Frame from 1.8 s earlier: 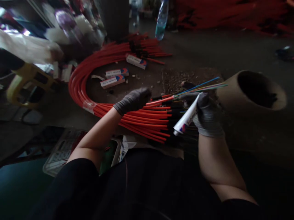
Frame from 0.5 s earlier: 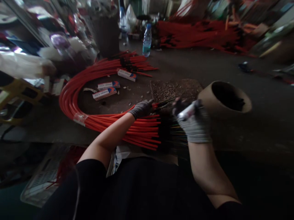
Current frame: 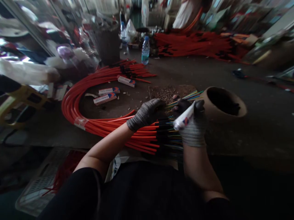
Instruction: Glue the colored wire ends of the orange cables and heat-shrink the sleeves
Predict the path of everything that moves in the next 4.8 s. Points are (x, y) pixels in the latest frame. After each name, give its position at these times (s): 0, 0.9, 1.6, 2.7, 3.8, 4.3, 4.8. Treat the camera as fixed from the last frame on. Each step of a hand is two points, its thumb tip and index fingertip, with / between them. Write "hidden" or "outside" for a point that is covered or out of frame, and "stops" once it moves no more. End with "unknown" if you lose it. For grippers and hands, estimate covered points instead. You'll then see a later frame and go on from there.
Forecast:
white glue tube: (185, 117) (175, 115) (163, 116) (170, 106) (191, 105) (206, 106) (161, 102)
orange cable with colored wire ends: (158, 109) (148, 93) (128, 125) (132, 121) (147, 114) (144, 114) (144, 114)
left hand: (162, 109)/(164, 107) (157, 86)/(157, 96) (117, 118)/(135, 99) (146, 128)/(152, 121) (131, 121)/(134, 118) (143, 109)/(143, 103) unknown
right hand: (204, 98)/(182, 103) (198, 100)/(174, 106) (169, 102)/(160, 109) (174, 93)/(164, 100) (202, 88)/(181, 89) (184, 107)/(193, 110) (169, 91)/(161, 97)

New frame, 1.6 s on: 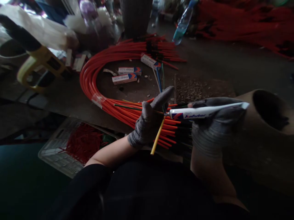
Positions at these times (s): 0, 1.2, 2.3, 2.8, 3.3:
white glue tube: (202, 112) (214, 102) (243, 106) (259, 111) (190, 94)
orange cable with colored wire ends: (154, 113) (164, 110) (172, 105) (168, 103) (168, 103)
left hand: (148, 102)/(175, 82) (191, 125)/(197, 117) (149, 107)/(152, 105) (165, 97)/(165, 91) unknown
right hand: (242, 97)/(211, 103) (249, 84)/(218, 91) outside/(248, 82) (227, 106)/(241, 113) (212, 81)/(197, 88)

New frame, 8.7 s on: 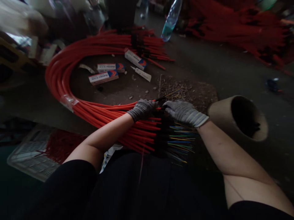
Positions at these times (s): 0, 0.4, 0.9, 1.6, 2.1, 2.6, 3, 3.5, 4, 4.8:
left hand: (154, 109)/(154, 105) (156, 105)/(160, 102) (150, 110)/(149, 109) (151, 112)/(152, 110) (150, 112)/(153, 109) (154, 113)/(158, 106) (156, 113)/(161, 108) (155, 122)/(153, 120) (156, 116)/(159, 113) (154, 117)/(152, 112)
right hand: (166, 109)/(164, 106) (169, 103)/(166, 102) (168, 111)/(166, 107) (160, 109)/(160, 108) (158, 109)/(157, 106) (169, 114)/(168, 110) (167, 111)/(166, 109) (169, 117)/(165, 115) (168, 115)/(168, 113) (170, 113)/(166, 110)

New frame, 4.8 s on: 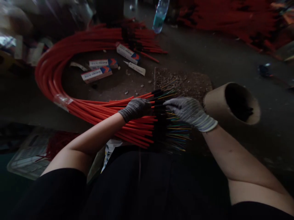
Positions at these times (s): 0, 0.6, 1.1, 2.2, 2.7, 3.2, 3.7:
left hand: (152, 110)/(148, 106) (151, 105)/(152, 103) (150, 105)/(153, 100) (154, 110)/(157, 105) (153, 110)/(152, 107) (149, 114)/(149, 112) (153, 113)/(152, 110)
right hand: (166, 104)/(162, 102) (160, 103)/(160, 101) (161, 99)/(159, 97) (167, 107)/(165, 106) (166, 105)/(163, 102) (163, 113)/(162, 110) (164, 110)/(164, 108)

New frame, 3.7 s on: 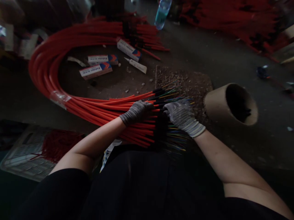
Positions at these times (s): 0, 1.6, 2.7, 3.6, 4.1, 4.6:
right hand: (165, 110)/(165, 107) (164, 113)/(162, 111) (178, 112)/(174, 110) (165, 115)/(164, 112) (169, 106)/(166, 99) (169, 120)/(166, 115)

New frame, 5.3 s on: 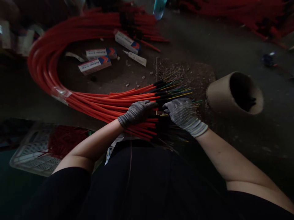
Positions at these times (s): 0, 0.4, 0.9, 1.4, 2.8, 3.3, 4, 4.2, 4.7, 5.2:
left hand: (154, 112)/(157, 105) (152, 108)/(154, 104) (146, 114)/(144, 113) (139, 110)/(141, 108) (149, 117)/(149, 113) (153, 119)/(157, 112) (155, 116)/(160, 111) (154, 115)/(156, 111) (152, 112)/(151, 111) (151, 123)/(152, 117)
right hand: (165, 108)/(165, 107) (169, 103)/(165, 99) (169, 110)/(164, 109) (177, 107)/(173, 105) (175, 108)/(170, 106) (175, 120)/(167, 113) (167, 114)/(166, 111) (167, 114)/(165, 112) (177, 110)/(172, 103) (175, 119)/(171, 115)

